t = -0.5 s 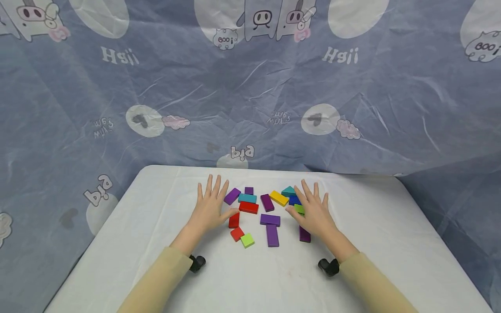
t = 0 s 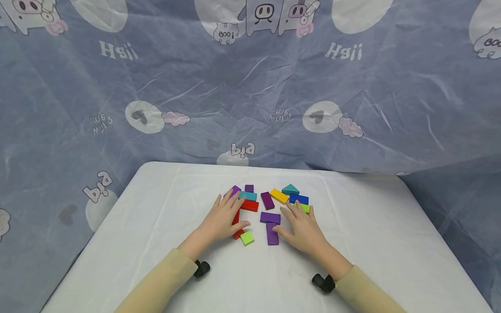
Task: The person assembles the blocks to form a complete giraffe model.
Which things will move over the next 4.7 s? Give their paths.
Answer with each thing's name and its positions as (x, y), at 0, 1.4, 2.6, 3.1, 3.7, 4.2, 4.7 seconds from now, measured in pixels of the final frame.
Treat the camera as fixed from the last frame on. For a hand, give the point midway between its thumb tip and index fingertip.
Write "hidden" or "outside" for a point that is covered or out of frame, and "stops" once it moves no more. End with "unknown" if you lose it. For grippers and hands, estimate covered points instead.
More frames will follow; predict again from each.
purple rectangular block: (272, 234) (270, 238) (263, 255) stops
purple rectangular block: (270, 217) (270, 221) (263, 241) stops
left hand: (253, 211) (271, 220) (262, 242) (262, 244) (266, 253) stops
right hand: (283, 219) (278, 245) (272, 258) (275, 255) (272, 254) (286, 231) (309, 225)

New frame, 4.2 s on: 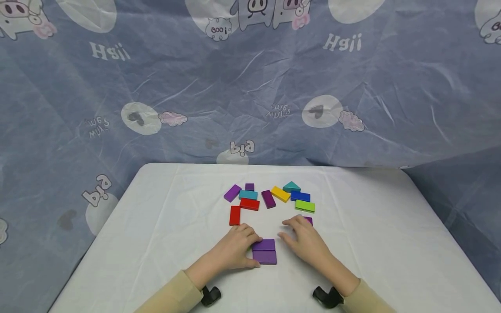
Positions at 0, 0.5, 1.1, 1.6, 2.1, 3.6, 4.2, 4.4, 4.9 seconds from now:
dark magenta rectangular block: (308, 222) (306, 226) (294, 246) (287, 257) stops
lime green rectangular block: (305, 206) (305, 206) (305, 206) (305, 206) (305, 206) (302, 209) (287, 234) (285, 239) (286, 245)
right hand: (287, 230) (310, 223) (293, 249) (286, 260) (286, 260) (313, 212) (296, 236) (294, 240) (294, 245)

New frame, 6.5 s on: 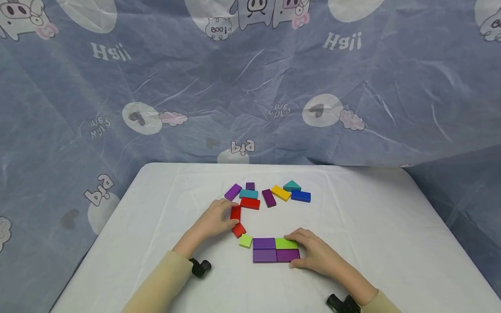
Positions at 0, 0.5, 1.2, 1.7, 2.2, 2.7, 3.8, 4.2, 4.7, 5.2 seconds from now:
red rectangular block: (236, 214) (235, 214) (248, 254) (255, 279) (259, 278) stops
lime green square block: (246, 241) (246, 241) (246, 241) (246, 241) (246, 241) (246, 241) (243, 246) (255, 273) (259, 302) (261, 299)
left hand: (244, 215) (242, 215) (256, 255) (264, 283) (267, 283) (268, 276) (251, 246) (262, 277) (268, 307) (267, 304)

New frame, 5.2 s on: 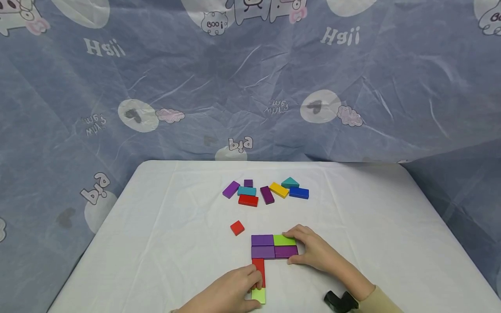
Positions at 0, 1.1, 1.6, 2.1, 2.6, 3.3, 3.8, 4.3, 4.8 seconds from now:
blue rectangular block: (299, 193) (299, 193) (299, 193) (299, 193) (300, 193) (301, 203) (303, 246) (303, 275) (299, 275)
left hand: (266, 301) (268, 259) stops
right hand: (289, 248) (290, 248) (291, 248) (292, 228) (307, 194) (308, 205) (310, 249) (308, 281) (306, 280)

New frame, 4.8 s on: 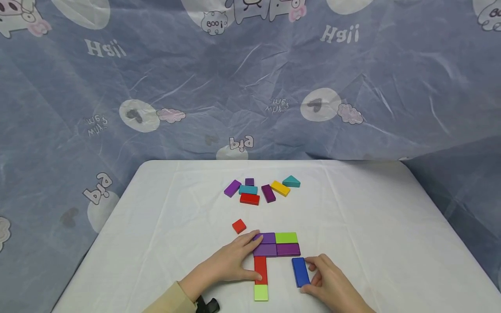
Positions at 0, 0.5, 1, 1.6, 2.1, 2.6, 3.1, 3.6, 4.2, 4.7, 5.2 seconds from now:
red square block: (239, 226) (239, 226) (239, 226) (239, 226) (239, 226) (240, 226) (252, 227) (299, 287) (301, 294) stops
right hand: (308, 277) (306, 273) (306, 256) (296, 239) (296, 238) unknown

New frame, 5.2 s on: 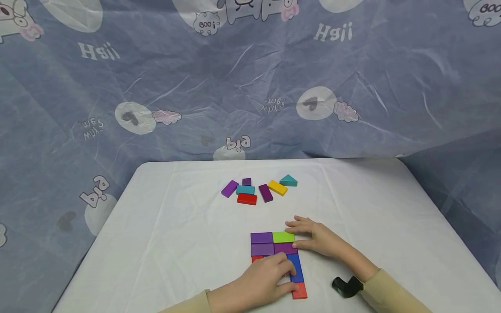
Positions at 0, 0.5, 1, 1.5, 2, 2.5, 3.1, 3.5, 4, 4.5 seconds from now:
yellow rectangular block: (277, 188) (277, 188) (277, 188) (277, 188) (277, 188) (278, 190) (279, 197) (287, 201) (301, 223) (299, 228)
left hand: (301, 282) (262, 244) stops
right hand: (294, 238) (293, 238) (293, 238) (292, 234) (288, 192) (285, 191) (281, 197) (290, 203) (302, 225) (302, 230)

